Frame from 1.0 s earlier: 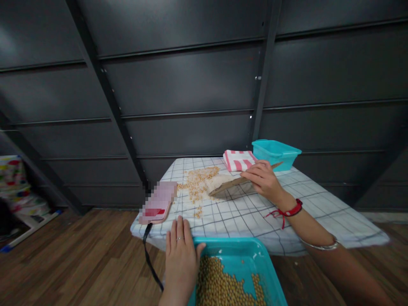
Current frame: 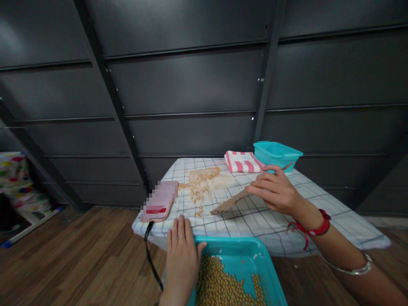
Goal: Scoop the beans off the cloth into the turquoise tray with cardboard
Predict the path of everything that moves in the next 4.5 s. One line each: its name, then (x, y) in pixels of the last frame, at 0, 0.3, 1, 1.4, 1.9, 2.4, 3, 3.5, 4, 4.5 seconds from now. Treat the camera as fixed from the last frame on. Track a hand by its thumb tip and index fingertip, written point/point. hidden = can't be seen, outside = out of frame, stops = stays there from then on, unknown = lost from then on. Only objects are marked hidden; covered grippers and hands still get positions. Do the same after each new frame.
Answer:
brown cardboard piece: (249, 192) (248, 195) (245, 203) (250, 224) (257, 187) (257, 194) (262, 204) (266, 206) (266, 216) (262, 234)
right hand: (259, 188)/(244, 192) (260, 192)/(244, 194) (254, 201)/(240, 205) (266, 215)/(253, 222) (264, 184)/(250, 186) (265, 188)/(252, 190) (272, 200)/(259, 203) (278, 203)/(262, 206) (283, 211)/(266, 215) (290, 231)/(271, 231)

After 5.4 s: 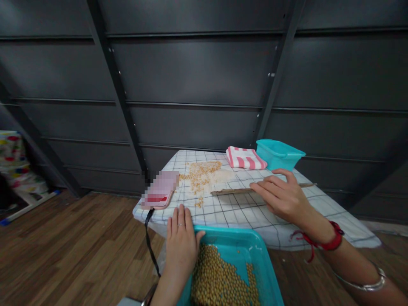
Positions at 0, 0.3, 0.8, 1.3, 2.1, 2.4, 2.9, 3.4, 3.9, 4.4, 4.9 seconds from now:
brown cardboard piece: (258, 190) (257, 196) (237, 197) (233, 190) (235, 202) (238, 205) (247, 203) (250, 199) (243, 201) (248, 205) (254, 211)
right hand: (264, 188)/(251, 188) (267, 195)/(252, 194) (241, 197)/(231, 196) (232, 190)/(224, 190) (244, 204)/(234, 206) (249, 205)/(239, 207) (261, 204)/(248, 206) (262, 198)/(249, 199) (254, 202)/(244, 202) (266, 207)/(251, 209) (271, 217)/(256, 216)

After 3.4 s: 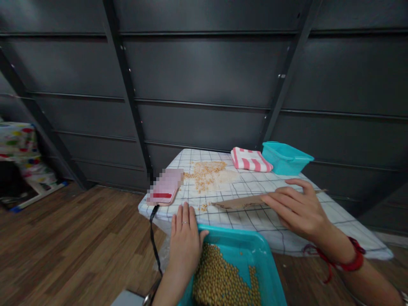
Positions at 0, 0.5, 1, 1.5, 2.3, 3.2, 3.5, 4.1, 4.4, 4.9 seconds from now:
brown cardboard piece: (261, 201) (253, 202) (259, 207) (265, 213) (261, 214) (257, 202) (252, 205) (244, 201) (252, 205) (252, 206)
right hand: (273, 200)/(260, 200) (266, 204)/(255, 203) (278, 210)/(263, 211) (283, 219)/(267, 218) (281, 214)/(265, 216) (266, 205)/(256, 204) (266, 207)/(252, 207) (249, 204)/(240, 205) (260, 208)/(251, 209) (266, 208)/(253, 208)

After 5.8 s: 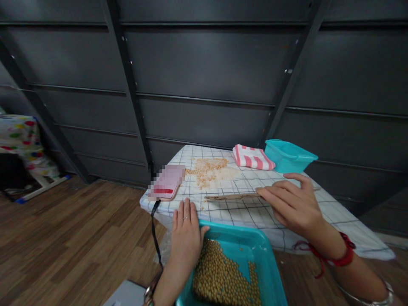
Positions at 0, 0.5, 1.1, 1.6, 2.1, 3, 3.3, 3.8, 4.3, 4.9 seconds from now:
brown cardboard piece: (258, 196) (257, 207) (260, 200) (260, 199) (250, 196) (252, 200) (259, 205) (265, 214) (251, 205) (253, 206)
right hand: (270, 193)/(258, 193) (274, 208)/(260, 210) (272, 203)/(258, 203) (270, 205)/(257, 204) (258, 199)/(246, 198) (264, 202)/(253, 201) (273, 206)/(260, 208) (288, 218)/(268, 216) (265, 206)/(252, 206) (267, 208)/(254, 209)

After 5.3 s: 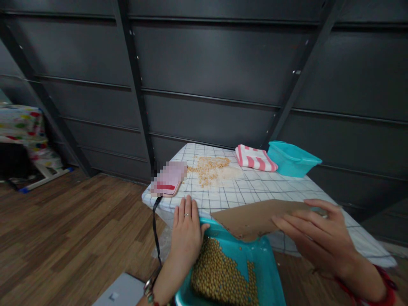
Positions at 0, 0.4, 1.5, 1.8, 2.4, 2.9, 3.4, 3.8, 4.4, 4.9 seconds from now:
brown cardboard piece: (269, 217) (269, 212) (253, 204) (255, 194) (253, 186) (265, 158) (266, 161) (269, 161) (262, 161) (260, 163)
left hand: (205, 219)/(195, 200) (206, 220)/(195, 200) (205, 219)/(194, 200) (206, 219)/(194, 201) (207, 219)/(195, 200) (209, 218)/(197, 200) (215, 219)/(206, 197) stops
right hand: (295, 226)/(274, 223) (292, 220)/(271, 216) (263, 208)/(249, 205) (260, 196)/(248, 193) (253, 186)/(243, 184) (270, 153)/(260, 150) (267, 158)/(255, 155) (269, 158)/(259, 154) (264, 159)/(252, 158) (266, 161)/(254, 160)

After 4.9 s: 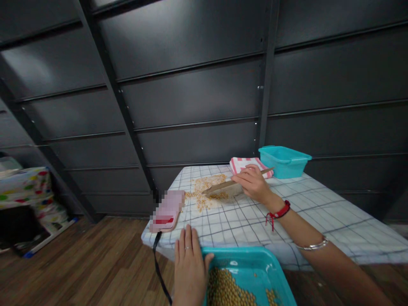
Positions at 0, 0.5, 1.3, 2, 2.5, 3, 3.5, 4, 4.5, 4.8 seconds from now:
brown cardboard piece: (236, 182) (238, 189) (240, 189) (241, 193) (245, 206) (247, 201) (250, 203) (253, 210) (251, 206) (253, 212)
right hand: (241, 180)/(230, 181) (245, 184)/(232, 185) (246, 185)/(234, 187) (249, 189)/(236, 191) (256, 202)/(243, 205) (255, 196)/(242, 199) (260, 199)/(245, 200) (264, 209)/(247, 210) (259, 203)/(246, 205) (264, 213)/(253, 215)

